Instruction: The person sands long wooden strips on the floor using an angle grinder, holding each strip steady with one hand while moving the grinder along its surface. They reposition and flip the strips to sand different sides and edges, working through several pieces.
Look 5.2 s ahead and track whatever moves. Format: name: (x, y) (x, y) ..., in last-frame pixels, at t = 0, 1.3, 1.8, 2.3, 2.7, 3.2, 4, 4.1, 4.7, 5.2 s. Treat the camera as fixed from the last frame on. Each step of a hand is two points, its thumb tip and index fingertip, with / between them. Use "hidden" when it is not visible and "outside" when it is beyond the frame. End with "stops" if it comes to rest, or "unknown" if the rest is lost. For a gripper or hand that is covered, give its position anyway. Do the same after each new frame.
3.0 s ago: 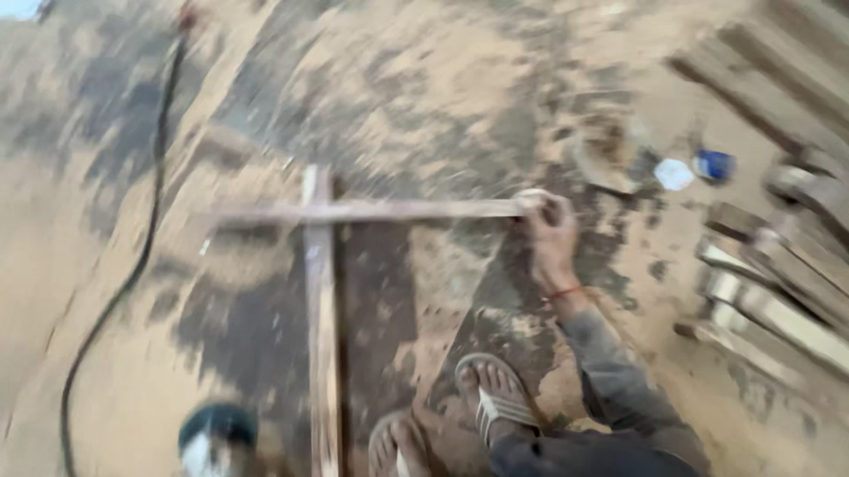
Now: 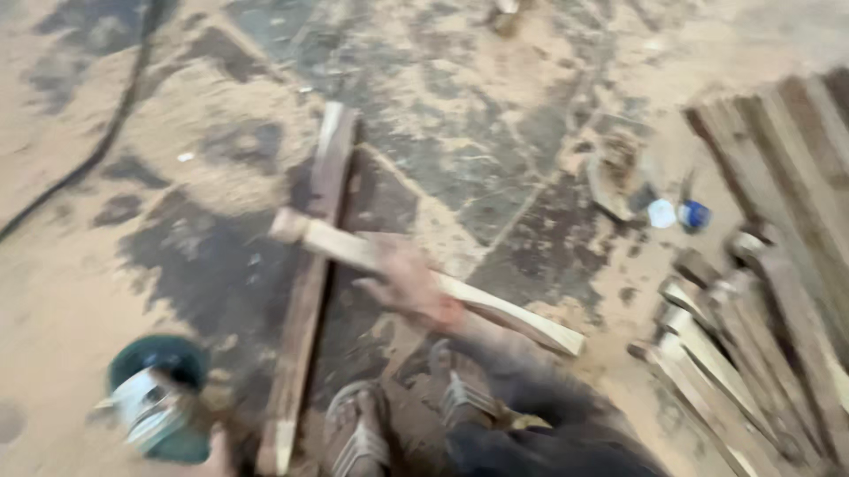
green angle grinder with sanding disc: hidden (292, 316) (145, 417) (210, 378) (257, 318) (278, 286) (256, 293) (241, 293) (285, 307) (265, 306)
curved wooden strip with pale and dark faces: (431, 285) (339, 212) (426, 278) (495, 289) (497, 260) (491, 258) (488, 263) stops
right hand: (358, 284)/(363, 238) (304, 256)/(312, 242) (411, 282)/(423, 246) (456, 305)/(444, 250) (458, 286)/(426, 233) (456, 290)/(424, 239) (460, 292)/(427, 243) (460, 294)/(423, 240) (461, 295)/(422, 241) (461, 297)/(428, 247)

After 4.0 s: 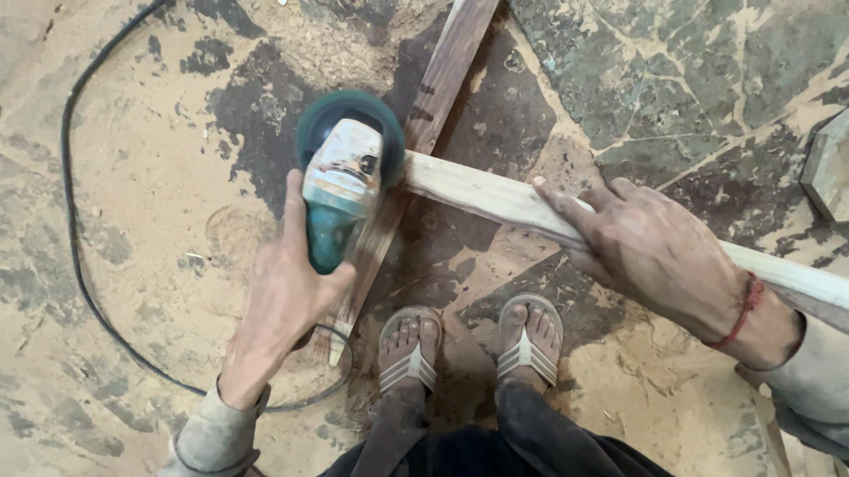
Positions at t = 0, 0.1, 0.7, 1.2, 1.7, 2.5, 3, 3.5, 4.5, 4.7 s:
green angle grinder with sanding disc: (340, 188) (325, 183) (367, 212) (346, 206) (323, 206) (351, 223) (314, 219) (353, 240) (314, 226) (306, 224)
curved wooden strip with pale and dark faces: (624, 232) (623, 230) (622, 235) (616, 235) (611, 232) (612, 235) (611, 230) (615, 241) (608, 231) (602, 226)
left hand: (340, 266)/(282, 173) (336, 258)/(274, 174) (366, 280)/(320, 183) (347, 279)/(295, 184) (330, 280)/(274, 196) (350, 294)/(302, 204) (328, 282)/(274, 207) (348, 312)/(301, 223) (327, 284)/(283, 215) (326, 279)/(289, 218)

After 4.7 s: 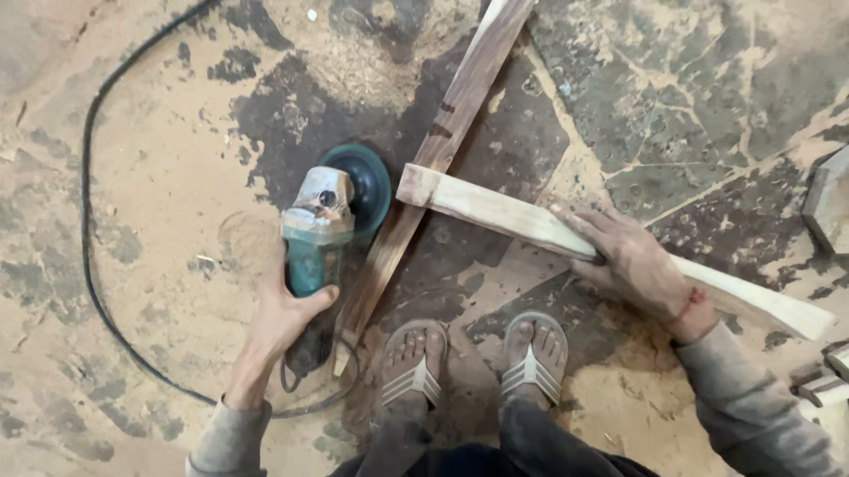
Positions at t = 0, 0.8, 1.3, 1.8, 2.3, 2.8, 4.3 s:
green angle grinder with sanding disc: (318, 232) (328, 220) (371, 251) (319, 226) (314, 257) (333, 241) (337, 248)
curved wooden strip with pale and dark faces: (610, 248) (615, 249) (621, 257) (591, 231) (578, 217) (586, 210) (593, 214)
left hand: (335, 287)/(301, 226) (341, 276)/(301, 197) (363, 323)/(322, 231) (334, 284)/(282, 207) (302, 290)/(334, 248) (306, 270)/(354, 225) (324, 296)/(328, 218)
right hand: (571, 265)/(556, 203) (570, 264)/(558, 201) (574, 279)/(557, 208) (573, 254)/(561, 195) (535, 223)/(534, 180) (552, 224)/(560, 179) (554, 227)/(564, 181)

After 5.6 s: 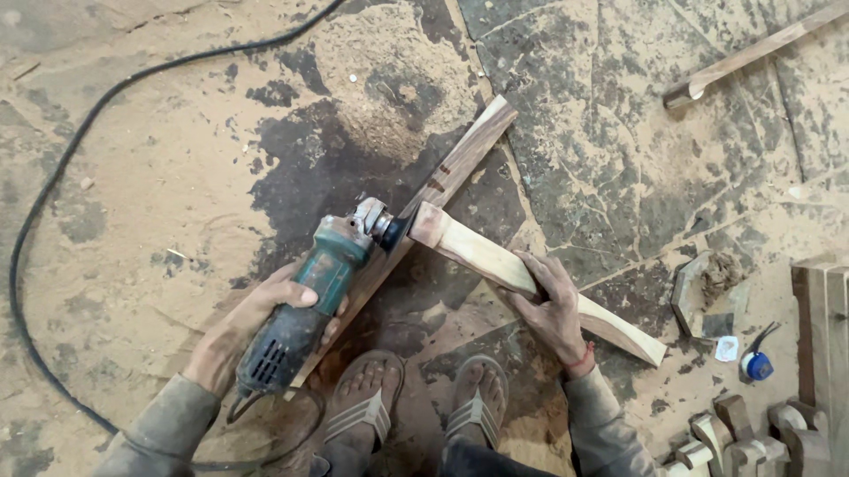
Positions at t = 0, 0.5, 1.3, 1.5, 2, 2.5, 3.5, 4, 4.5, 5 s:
green angle grinder with sanding disc: (326, 272) (354, 261) (308, 277) (279, 281) (297, 295) (326, 281) (380, 299) (286, 261) (316, 253) (336, 252)
curved wooden strip with pale and dark faces: (535, 281) (539, 285) (558, 267) (563, 259) (538, 271) (545, 272) (535, 288) (520, 274) (521, 277) (523, 280)
left hand: (311, 298)/(334, 266) (332, 335)/(314, 233) (299, 311)/(325, 279) (273, 316)/(292, 272) (289, 335)/(312, 285) (322, 330)/(336, 266) (359, 369)/(333, 261) (301, 313)/(271, 245) (316, 288)/(310, 234) (334, 300)/(304, 221)
right hand: (507, 290)/(519, 250) (499, 287)/(510, 249) (558, 286)/(548, 248) (565, 272)/(550, 238) (543, 271)/(532, 260) (527, 263)/(521, 264) (499, 267)/(493, 261) (468, 240)/(470, 239) (471, 245)/(477, 250) (473, 240)/(478, 251)

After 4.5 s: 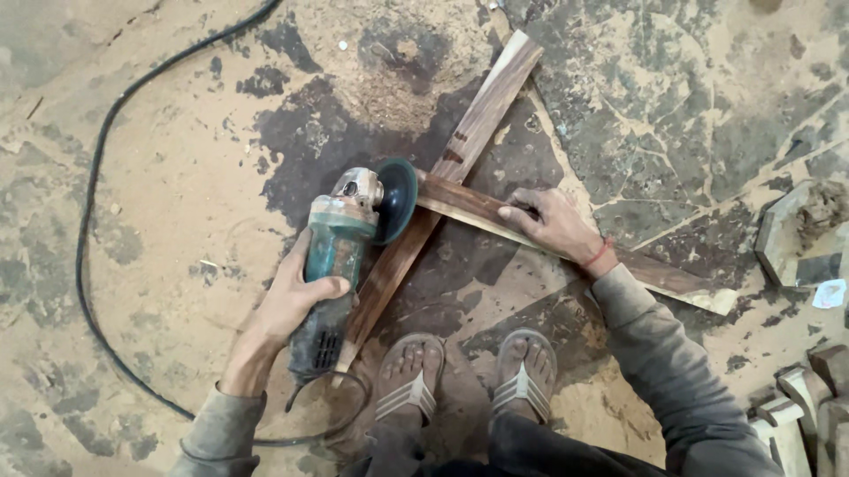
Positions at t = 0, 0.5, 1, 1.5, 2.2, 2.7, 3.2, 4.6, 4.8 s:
green angle grinder with sanding disc: (338, 245) (359, 240) (421, 254) (340, 252) (425, 280) (344, 270) (386, 281) (419, 297) (385, 267)
curved wooden strip with pale and dark faces: (564, 238) (567, 241) (563, 240) (569, 242) (570, 228) (573, 238) (574, 235) (579, 242) (579, 249)
left hand: (342, 283)/(331, 223) (364, 290)/(322, 212) (402, 319)/(373, 228) (340, 290)/(345, 238) (419, 346)/(370, 254) (345, 309)/(354, 254) (391, 355)/(341, 262) (412, 362)/(357, 256) (388, 339)/(337, 251)
right hand: (503, 210)/(511, 213) (506, 203)/(514, 213) (525, 187)/(525, 208) (529, 203)/(533, 211) (544, 189)/(557, 204) (552, 203)/(567, 218) (548, 200)/(563, 213) (560, 209)/(579, 226) (556, 217)/(573, 233)

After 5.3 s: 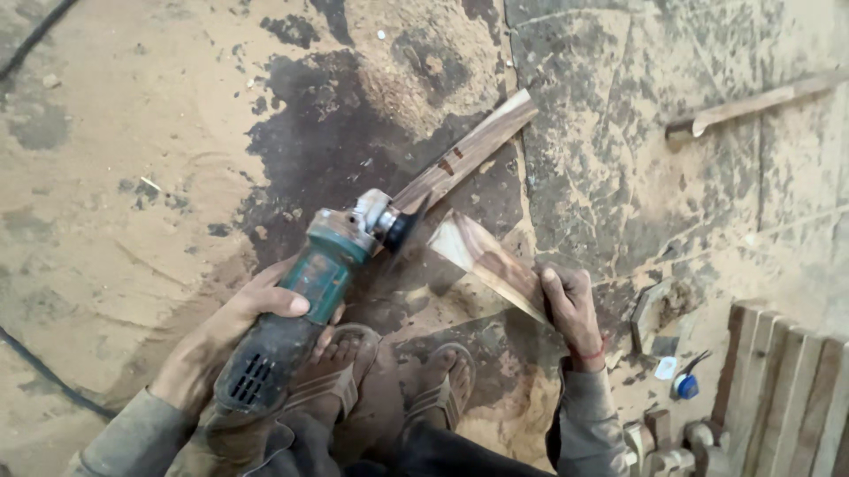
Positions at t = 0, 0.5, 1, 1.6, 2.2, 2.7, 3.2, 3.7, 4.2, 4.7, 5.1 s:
green angle grinder with sanding disc: (322, 272) (318, 258) (385, 263) (302, 240) (347, 246) (292, 209) (324, 182) (414, 255) (391, 250) (429, 273) (323, 204)
curved wooden strip with pale and dark faces: (537, 294) (519, 277) (507, 272) (512, 270) (498, 261) (485, 257) (468, 265) (467, 265) (465, 263) stops
left hand: (302, 304)/(336, 271) (307, 305)/(317, 237) (353, 329)/(348, 220) (291, 277)/(311, 235) (321, 315)/(299, 217) (293, 283)/(248, 194) (322, 247)/(285, 152) (388, 305)/(380, 220) (376, 307)/(355, 224) (400, 320)/(403, 237) (315, 267)/(288, 181)
right hand: (544, 267)/(542, 283) (516, 249)/(524, 269) (490, 229)/(492, 243) (508, 233)/(515, 253) (477, 208)/(476, 224) (480, 276)/(505, 247) (499, 316)/(520, 291) (498, 316)/(517, 291) (510, 316)/(531, 293) (560, 303)/(559, 296) (544, 299)/(545, 295)

